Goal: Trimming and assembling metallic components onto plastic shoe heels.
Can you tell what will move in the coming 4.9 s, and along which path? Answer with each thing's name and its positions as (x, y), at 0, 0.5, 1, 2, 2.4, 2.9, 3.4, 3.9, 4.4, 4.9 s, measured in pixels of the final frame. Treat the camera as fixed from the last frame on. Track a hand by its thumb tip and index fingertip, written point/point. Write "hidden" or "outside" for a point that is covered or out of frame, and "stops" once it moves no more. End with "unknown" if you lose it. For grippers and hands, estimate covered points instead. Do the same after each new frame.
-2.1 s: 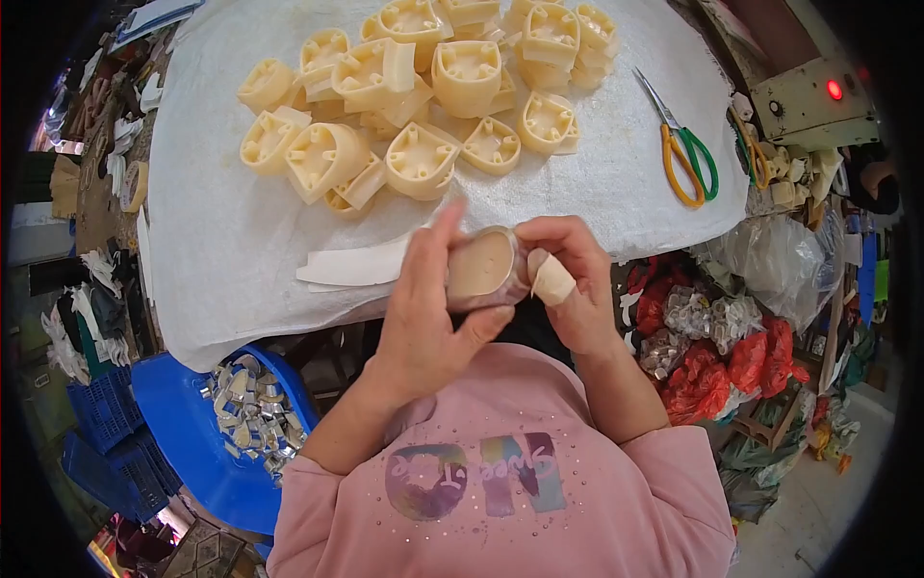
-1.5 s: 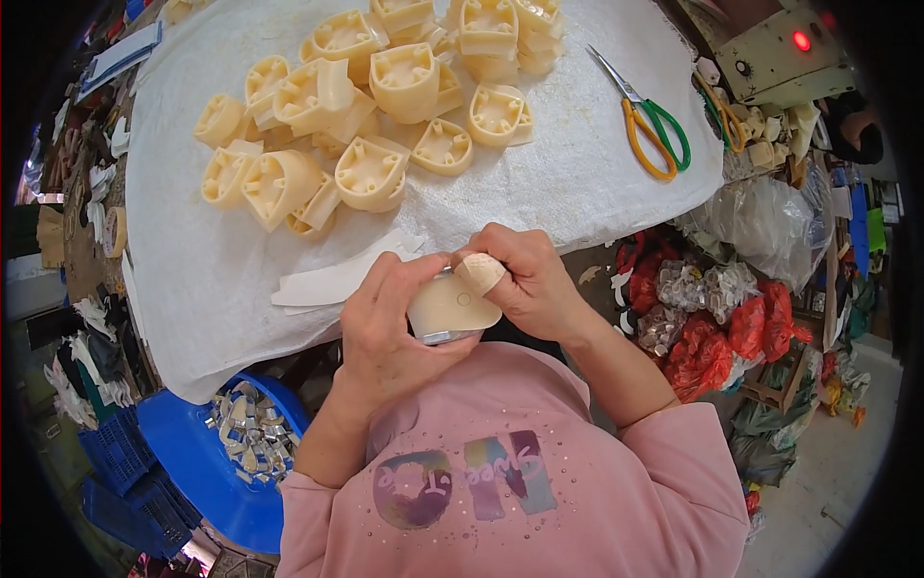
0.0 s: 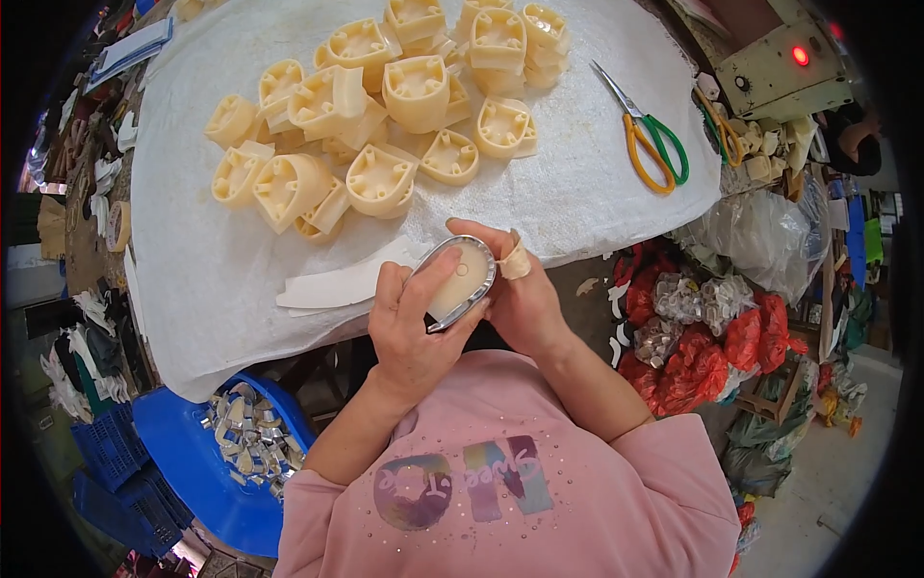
silver-wrapped plastic heel: (455, 283) (435, 269) (456, 271) (461, 265) (447, 280) (470, 289) (493, 270) (489, 250) stops
green and yellow scissors: (642, 129) (642, 129) (642, 129) (642, 129) (642, 129) (635, 119) (639, 143) (575, 313) (558, 311) (574, 311)
left hand: (474, 304)/(451, 247) (478, 305)/(437, 227) (488, 301)/(443, 227) (502, 305)/(469, 235) (446, 325)/(436, 232) (465, 334)/(464, 247) (471, 296)/(483, 233) (465, 281)/(485, 221) unknown
right hand: (496, 241)/(451, 228) (505, 263)/(497, 220) (476, 284)/(467, 230) (491, 287)/(468, 244) (562, 247)/(560, 208) (649, 161)/(649, 130) (645, 183)/(656, 132) (565, 355)/(549, 317) (547, 334)/(522, 310) (564, 345)/(557, 305)

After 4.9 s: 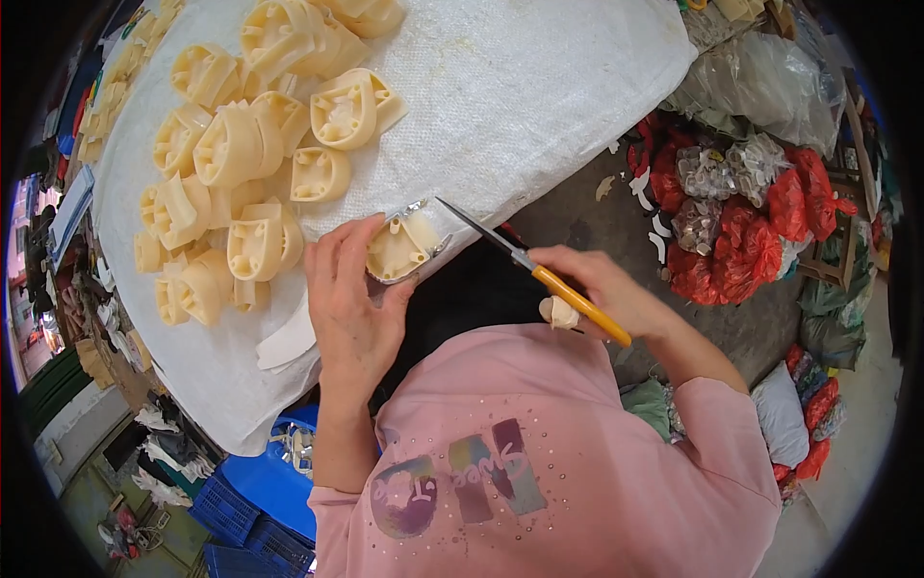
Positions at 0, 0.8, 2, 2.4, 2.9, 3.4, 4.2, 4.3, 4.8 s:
silver-wrapped plastic heel: (401, 246) (396, 245) (396, 243) (408, 230) (394, 238) (395, 236) (399, 235) (398, 232) (402, 223)
green and yellow scissors: (537, 270) (553, 254) (563, 214) (627, 161) (525, 178) (530, 160) (529, 111) (544, 140) (537, 151)
left hand: (392, 285)/(376, 221) (372, 281)/(380, 212) (379, 279)/(381, 213) (405, 268)/(381, 209) (401, 272)/(376, 211) (401, 269)/(379, 209) (401, 269)/(377, 209) (404, 270)/(377, 211) (402, 260)/(379, 202)
right hand: (544, 308)/(523, 263) (580, 270)/(547, 224) (600, 231)/(560, 187) (673, 243)/(600, 130) (481, 217)/(470, 144) (506, 194)/(487, 125) (493, 135)/(476, 71) (505, 183)/(493, 103) (510, 183)/(494, 109)

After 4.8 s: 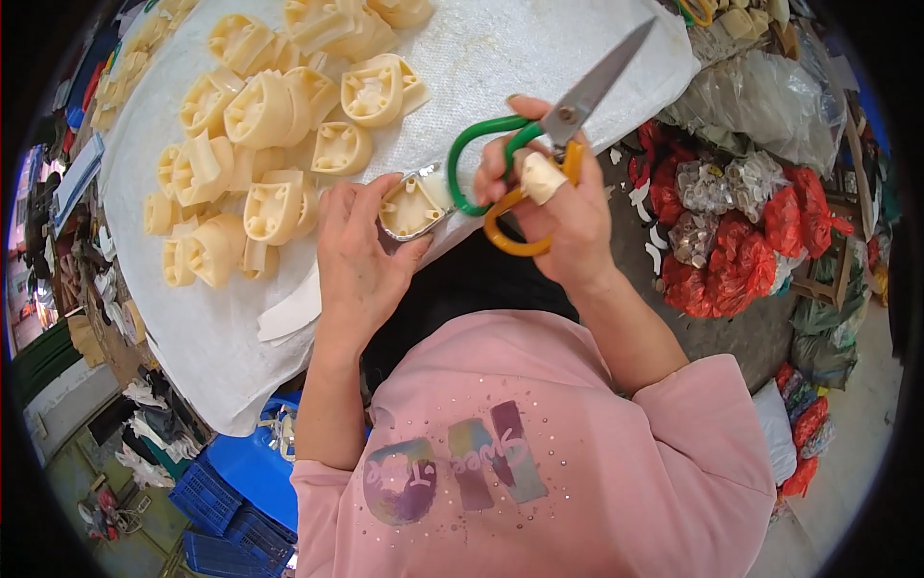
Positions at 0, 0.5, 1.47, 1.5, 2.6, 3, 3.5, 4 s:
silver-wrapped plastic heel: (414, 204) (328, 279) hidden hidden hidden hidden hidden hidden
green and yellow scissors: (550, 137) (559, 14) (562, 21) stops
silver strip with white backing: (290, 312) (290, 312) (290, 312) (290, 312) (300, 304) (298, 305) (307, 300) (395, 94)
left hand: (411, 240)/(394, 181) (355, 310)/(292, 260) (269, 432)/(246, 441) (268, 420)/(244, 425) (348, 341)/(324, 339) (334, 343)/(316, 339) (341, 330)/(323, 315) (330, 327)/(314, 319)
right hand: (524, 165)/(512, 101) (575, 29)/outside (337, 298)/(323, 294) (338, 294)/(326, 292) (341, 317)/(328, 304) (335, 298)/(326, 295) (341, 299)/(329, 297) (426, 133)/(431, 111)

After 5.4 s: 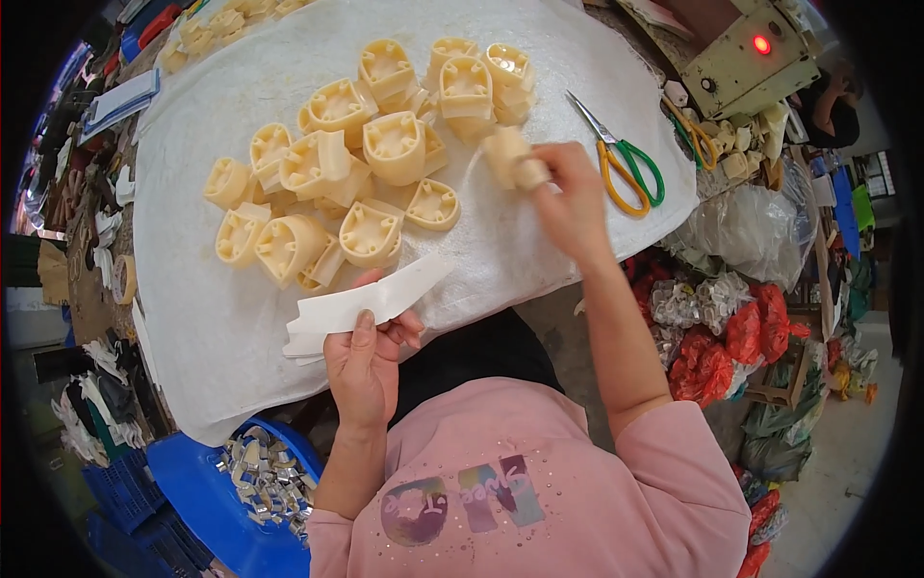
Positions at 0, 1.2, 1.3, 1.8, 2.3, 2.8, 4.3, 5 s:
silver strip with white backing: (375, 301) (397, 308) (396, 309) (382, 308) (362, 295) (376, 309) (375, 333) (396, 341)
cream plastic heel: (508, 150) (510, 187) (515, 186) (578, 198) (724, 208) (642, 245) (578, 195) (578, 195)
cream plastic heel: (511, 171) (486, 195) stops
left hand: (363, 308)/(375, 268) (379, 314)/(406, 286) (379, 315)/(406, 288) (358, 313)/(380, 280) (349, 306)/(363, 268) (351, 313)/(379, 281) (344, 343)/(381, 297) (357, 345)/(399, 314)
right hand: (530, 179)/(527, 161) (519, 222)/(501, 173) (522, 222)/(516, 170) (577, 224)/(572, 178) (721, 217)/(733, 176) (643, 264)/(662, 205) (482, 307)/(494, 275) (515, 299)/(501, 292)

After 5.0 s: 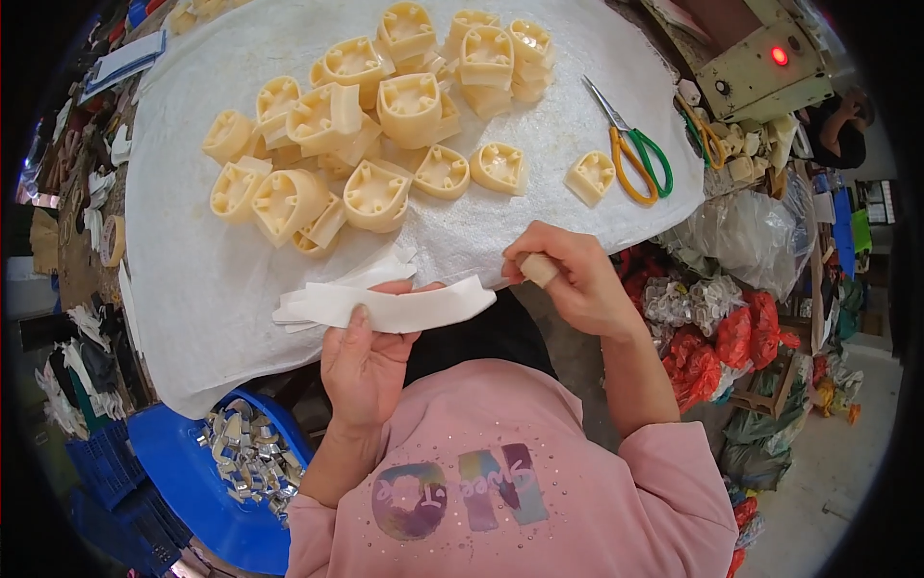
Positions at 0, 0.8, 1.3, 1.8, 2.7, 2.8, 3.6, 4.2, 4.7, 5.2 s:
silver strip with white backing: (396, 309) (385, 299) (387, 293) (385, 290) (344, 300) (338, 304) (354, 302) (385, 308) (403, 305) (402, 322)
cream plastic heel: (591, 176) (591, 176) (591, 176) (604, 162) (408, 319) (401, 322) (407, 305) (410, 297) (426, 294) (421, 307)
left hand: (356, 309)/(402, 279) (339, 300)/(378, 265) (339, 298)/(370, 259) (337, 297)/(367, 255) (346, 299)/(387, 252) (341, 305)/(384, 259) (349, 309)/(377, 257) (372, 306)/(390, 286) (392, 306)/(398, 286) (387, 317)/(410, 270)
right hand: (523, 273)/(510, 263) (579, 278)/(572, 249) (613, 283)/(615, 270) (602, 189)/(612, 149) (439, 306)/(427, 295) (439, 303)/(416, 300) (441, 296)/(427, 287) (462, 315)/(431, 299) (465, 320)/(437, 307) (455, 320)/(431, 306)

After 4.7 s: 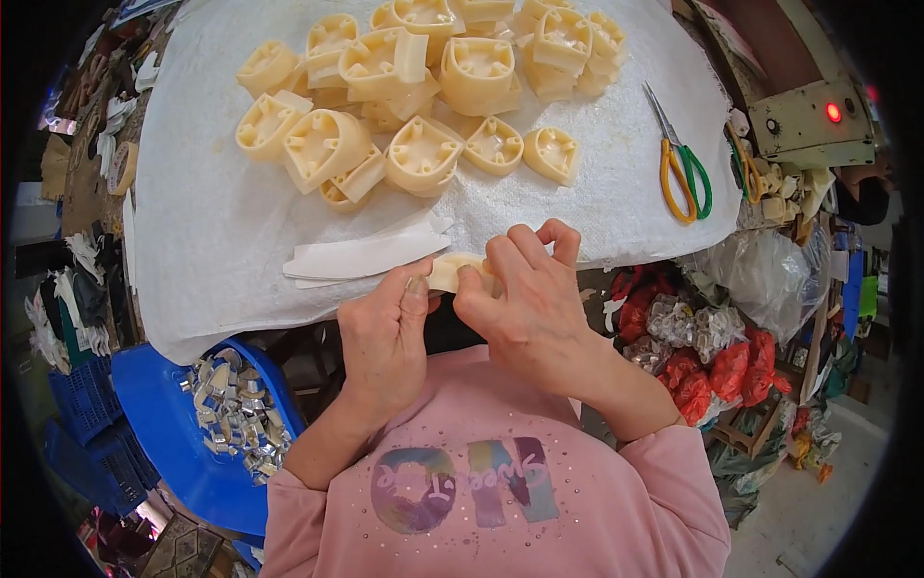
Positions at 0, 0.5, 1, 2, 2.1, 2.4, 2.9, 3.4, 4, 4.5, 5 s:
silver strip with white backing: (430, 279) (427, 297) (422, 323) (431, 284) (427, 283) (441, 285) (453, 296) (467, 308) (483, 248) (507, 275) (492, 272)
cream plastic heel: (459, 272) (452, 284) (447, 306) (450, 298) (447, 300) (455, 297) (474, 308) (479, 333) (440, 272) (476, 303) (482, 293)
left hand: (420, 278)/(427, 257) (415, 289)/(442, 243) (432, 295)/(476, 282) (422, 293)/(419, 294) (418, 289)/(417, 295) (429, 294)/(428, 296) (452, 304)/(452, 289) (475, 299)/(446, 306) (439, 304)/(441, 302) (464, 326)/(467, 329) (477, 322)/(477, 323)
right hand: (492, 306)/(468, 287) (482, 304)/(464, 285) (487, 337)/(459, 313) (485, 320)/(474, 303) (485, 322)/(473, 305) (491, 316)/(485, 305) (496, 317)/(483, 296) (513, 330)/(482, 315) (497, 336)/(497, 284) (547, 277)/(519, 263) (537, 293)/(506, 273)

